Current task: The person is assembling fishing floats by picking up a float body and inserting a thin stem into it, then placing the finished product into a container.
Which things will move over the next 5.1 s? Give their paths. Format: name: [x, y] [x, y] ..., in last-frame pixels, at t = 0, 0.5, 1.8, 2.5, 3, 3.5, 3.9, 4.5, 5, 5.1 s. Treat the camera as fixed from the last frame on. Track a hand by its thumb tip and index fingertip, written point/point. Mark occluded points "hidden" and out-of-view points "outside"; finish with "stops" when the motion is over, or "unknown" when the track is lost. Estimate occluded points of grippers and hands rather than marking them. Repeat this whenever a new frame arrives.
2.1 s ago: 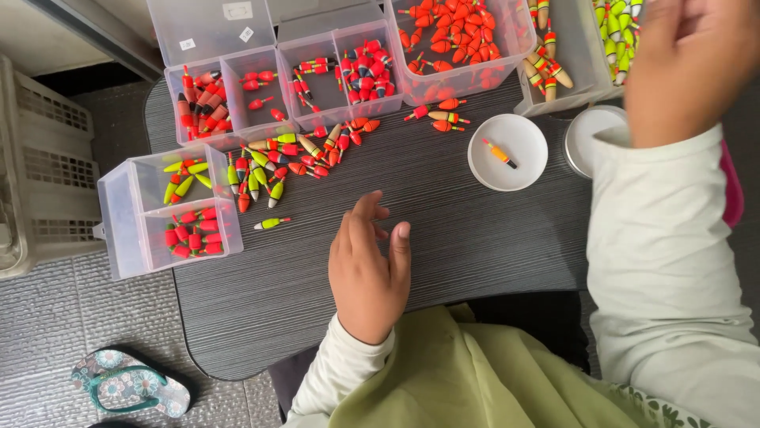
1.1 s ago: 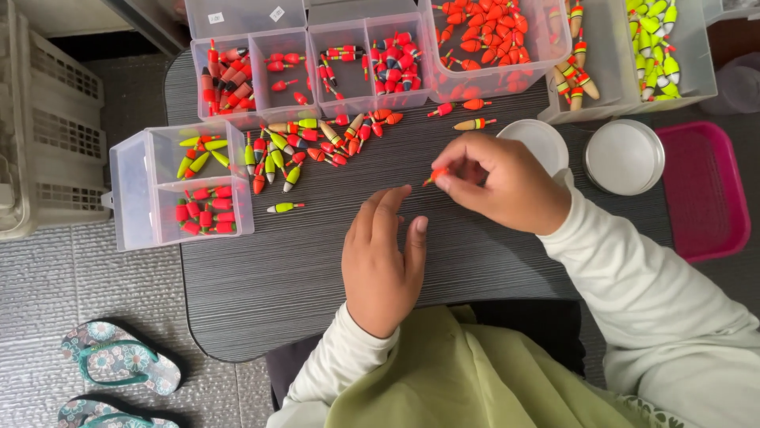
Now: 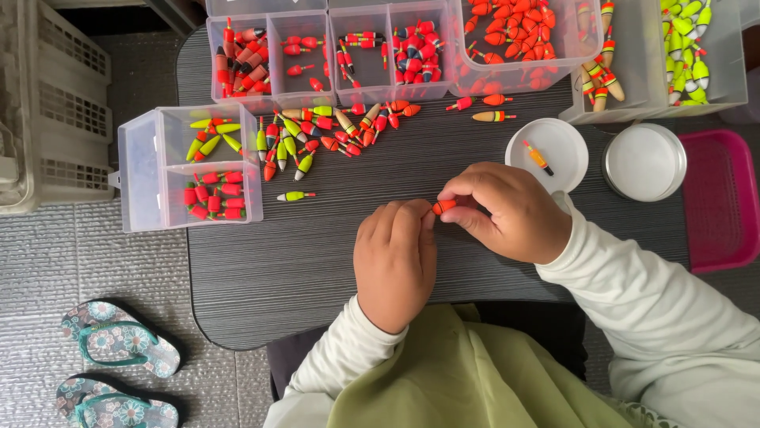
orange oval fishing float: [444, 207] [446, 208] [449, 210] [448, 211] [449, 213] [448, 213] [449, 209] [447, 210] [558, 39] hidden
left hand: [428, 208]/[431, 212] [430, 211]/[435, 212] [431, 214]/[435, 211] [430, 216]/[437, 213] [432, 219]/[438, 216] [431, 218]/[438, 215] [430, 217]/[437, 214] [429, 218]/[436, 211] [441, 219]/[428, 181] [441, 219]/[427, 181]
right hand: [445, 211]/[442, 194] [443, 213]/[441, 194] [444, 222]/[445, 185] [447, 217]/[446, 198] [446, 219]/[447, 200] [447, 220]/[446, 202] [442, 219]/[440, 196] [452, 212]/[447, 198] [560, 68]/[594, 12] [573, 68]/[583, 31]

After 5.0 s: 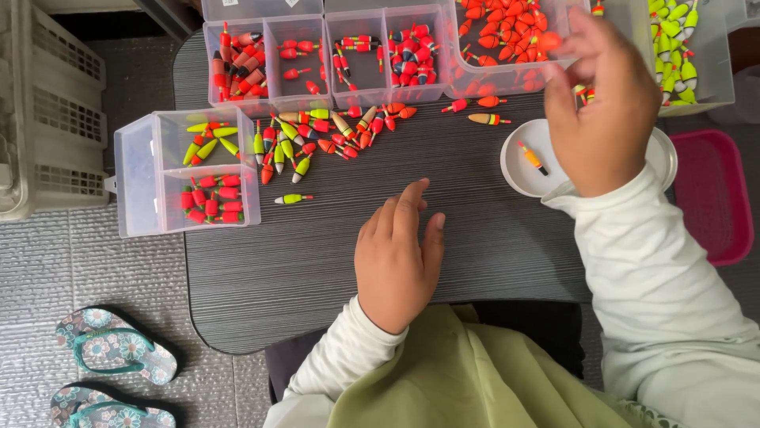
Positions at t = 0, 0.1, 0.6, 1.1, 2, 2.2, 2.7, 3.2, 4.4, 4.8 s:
tan wooden float with yellow and red bands: [486, 119] [486, 119] [470, 133] [447, 206] [448, 206] [447, 203] [443, 202] [444, 205] [445, 207] [448, 211]
left hand: [437, 218]/[423, 181] [436, 219]/[422, 181] [437, 221]/[429, 187] [426, 214]/[431, 207] [425, 216]/[433, 211] [425, 216]/[431, 211] [423, 214]/[426, 210] [422, 216]/[426, 209] [425, 215]/[429, 213] [428, 216]/[432, 213]
right hand: [550, 70]/[581, 15] [563, 70]/[572, 34] [471, 138]/[477, 132] [453, 212]/[447, 200] [450, 200]/[455, 200] [447, 207]/[451, 194] [447, 209]/[449, 189] [447, 210]/[452, 192] [450, 207]/[456, 198] [454, 201]/[467, 203]

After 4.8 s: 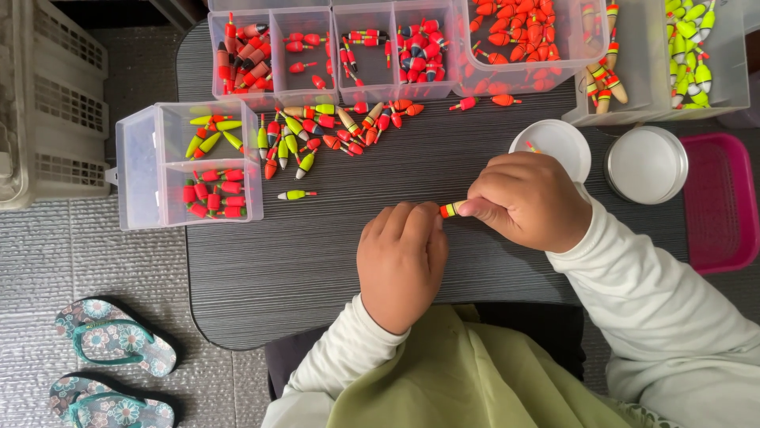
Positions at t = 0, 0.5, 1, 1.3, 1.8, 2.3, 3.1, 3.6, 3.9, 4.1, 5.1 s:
small red fishing float: [465, 103] [465, 103] [465, 103] [465, 103] [465, 103] [465, 103] [465, 103] [465, 103] [472, 124] [466, 137] [451, 209]
right hand: [461, 199]/[473, 202] [460, 203]/[470, 208] [454, 214]/[470, 213] [451, 215]/[455, 204] [453, 213]/[464, 211] [449, 221]/[454, 200] [531, 117]/[538, 110] [477, 128]/[472, 96] [475, 133]/[473, 114] [465, 144]/[465, 127] [449, 212]/[451, 199]

